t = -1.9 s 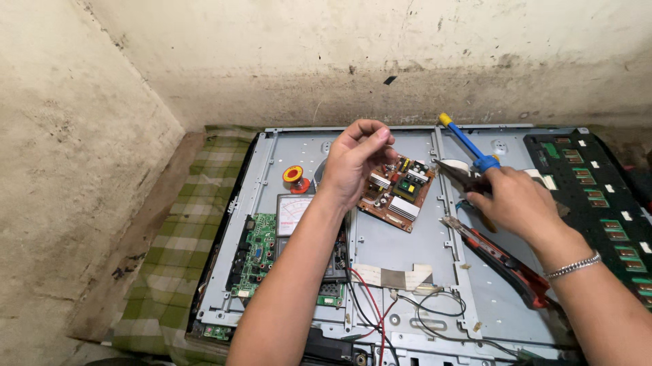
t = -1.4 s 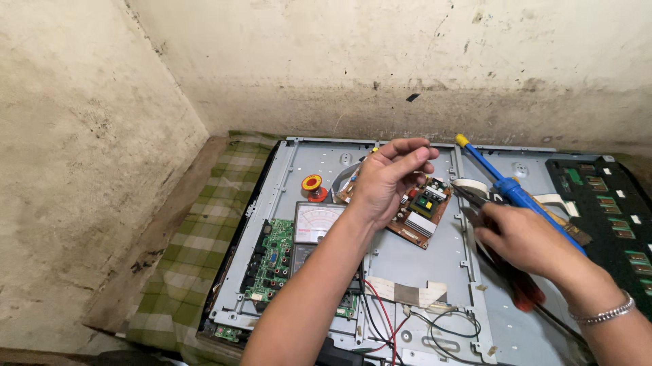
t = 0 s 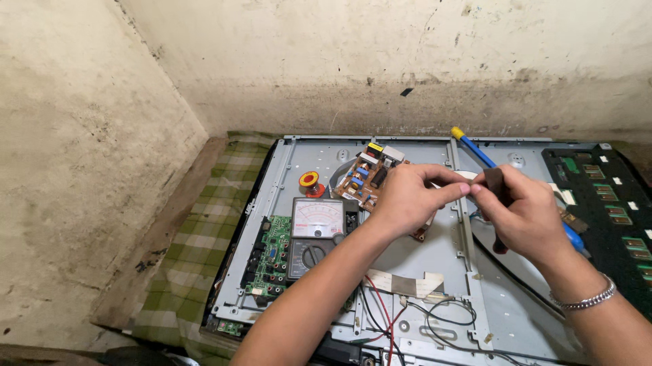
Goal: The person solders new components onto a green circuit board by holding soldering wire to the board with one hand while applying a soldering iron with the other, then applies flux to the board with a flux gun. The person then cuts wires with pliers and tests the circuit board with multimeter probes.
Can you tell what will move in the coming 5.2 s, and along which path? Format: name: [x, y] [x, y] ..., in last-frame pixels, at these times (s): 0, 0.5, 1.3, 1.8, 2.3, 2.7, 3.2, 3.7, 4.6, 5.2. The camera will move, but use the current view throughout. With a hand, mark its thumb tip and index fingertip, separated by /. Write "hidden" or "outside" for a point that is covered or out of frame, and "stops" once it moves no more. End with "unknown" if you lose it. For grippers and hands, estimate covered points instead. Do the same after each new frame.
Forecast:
dark long-nose pliers: [496, 193] [460, 196] [472, 193] [457, 201] [461, 201] [473, 194] [460, 202] stops
tiny black component with wire leads: [470, 184] [436, 187] [438, 194] [438, 194] [439, 192] [444, 194] [441, 195] stops
left hand: [466, 187]/[465, 184] [432, 193]/[431, 189] [434, 196]/[434, 194] [435, 197]/[434, 194] [436, 195]/[435, 193] [440, 197]/[439, 193] [437, 198]/[436, 195] stops
right hand: [474, 188]/[475, 187] [450, 200]/[446, 187] [462, 193]/[463, 182] [448, 202]/[447, 192] [453, 199]/[451, 190] [462, 194]/[463, 184] [451, 203]/[450, 193] [451, 204]/[448, 194] [452, 202]/[449, 190] [451, 205]/[445, 193]

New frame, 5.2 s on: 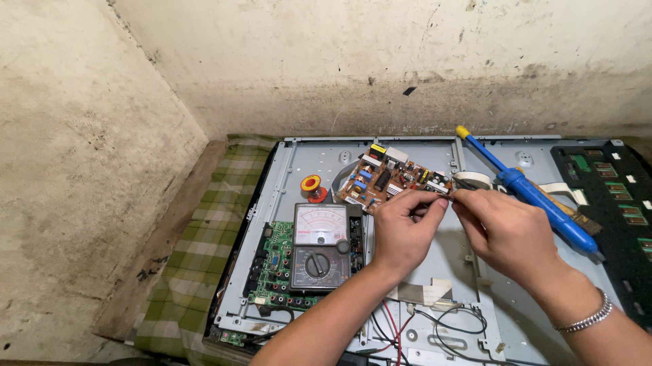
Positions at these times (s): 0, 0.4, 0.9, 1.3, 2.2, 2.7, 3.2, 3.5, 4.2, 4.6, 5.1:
dark long-nose pliers: [467, 206] [465, 207] [488, 193] [466, 206] [470, 208] [484, 194] [470, 207] [470, 208] [476, 204] [468, 210] [469, 208]
right hand: [459, 209]/[453, 196] [458, 205]/[454, 193] [483, 193]/[484, 184] [459, 208]/[455, 195] [460, 208]/[457, 195] [478, 196]/[478, 184] [462, 206]/[460, 194] stops

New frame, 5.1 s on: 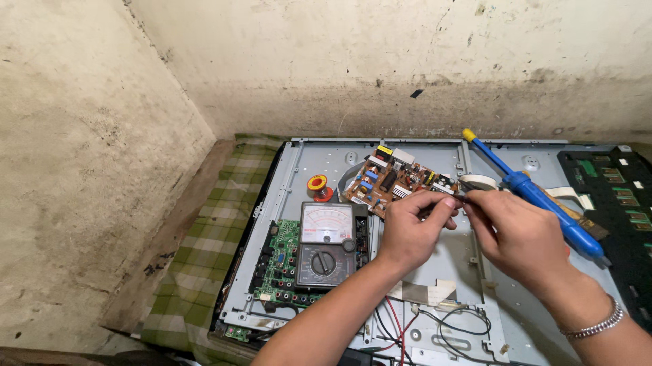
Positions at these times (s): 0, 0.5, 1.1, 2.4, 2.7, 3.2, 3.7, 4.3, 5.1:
dark long-nose pliers: [476, 208] [488, 194] [479, 210] [477, 210] [476, 211] [484, 209] [479, 209] [497, 196] [482, 201]
right hand: [470, 208]/[469, 196] [482, 198]/[483, 189] [470, 210]/[467, 200] [469, 210]/[468, 200] [468, 211]/[466, 199] [475, 207]/[474, 196] [469, 209]/[469, 199] [492, 194]/[493, 184] [478, 201]/[477, 192]

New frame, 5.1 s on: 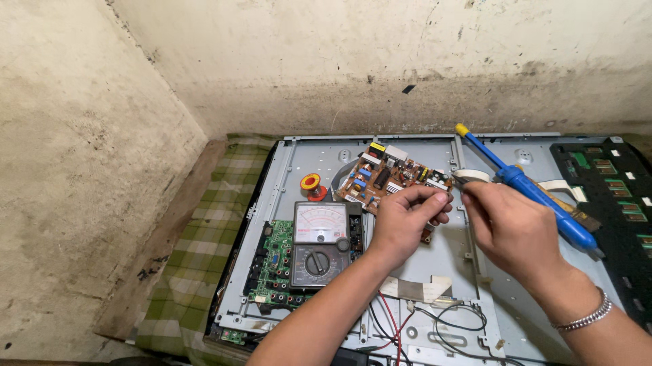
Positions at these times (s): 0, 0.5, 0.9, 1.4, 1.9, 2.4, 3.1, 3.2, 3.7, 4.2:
dark long-nose pliers: [474, 197] [471, 204] [479, 194] [475, 202] [474, 205] [474, 205] [473, 206] [472, 206] [484, 192] [487, 202]
right hand: [470, 198]/[469, 188] [464, 205]/[461, 193] [475, 197]/[471, 187] [469, 203]/[462, 194] [466, 205]/[460, 196] [467, 206]/[460, 197] [465, 208]/[460, 199] [464, 208]/[459, 198] [493, 201]/[501, 199] [475, 199]/[469, 178]

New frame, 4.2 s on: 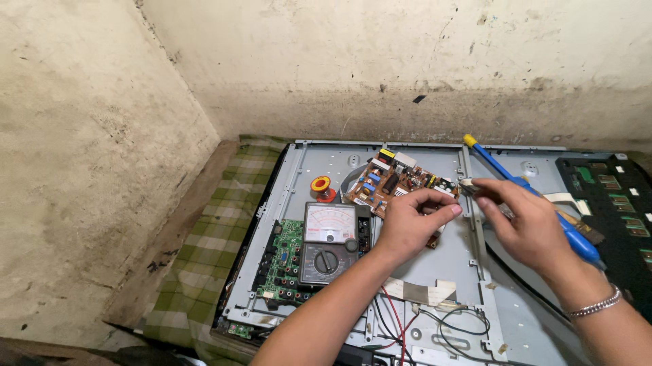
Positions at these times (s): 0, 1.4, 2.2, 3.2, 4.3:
gray analog multimeter: [334, 244] [334, 244] [334, 244] [377, 249] [417, 260]
left hand: [458, 209]/[455, 203] [423, 218]/[423, 218] [422, 256]/[426, 260] [366, 245]/[365, 241] [411, 226]/[412, 229]
right hand: [482, 203]/[477, 183] [439, 238]/[445, 224] [447, 238]/[459, 224] [411, 258]/[409, 232] unknown

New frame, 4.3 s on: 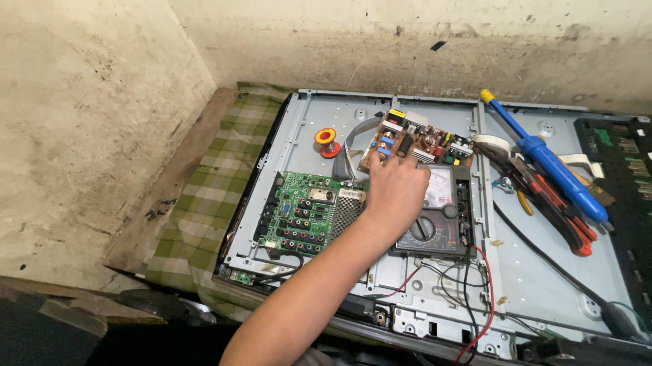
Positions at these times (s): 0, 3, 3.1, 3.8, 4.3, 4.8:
black multimeter probe: hidden hidden [264, 334] [400, 179] [392, 163] [394, 181]
red multimeter probe: hidden hidden hidden [452, 190] [472, 182] [464, 194]
left hand: [421, 179]/[421, 182] [356, 351]/[359, 320] outside/[272, 283] [369, 147]/[417, 167] [405, 165]/[405, 158] [405, 186]/[403, 179]

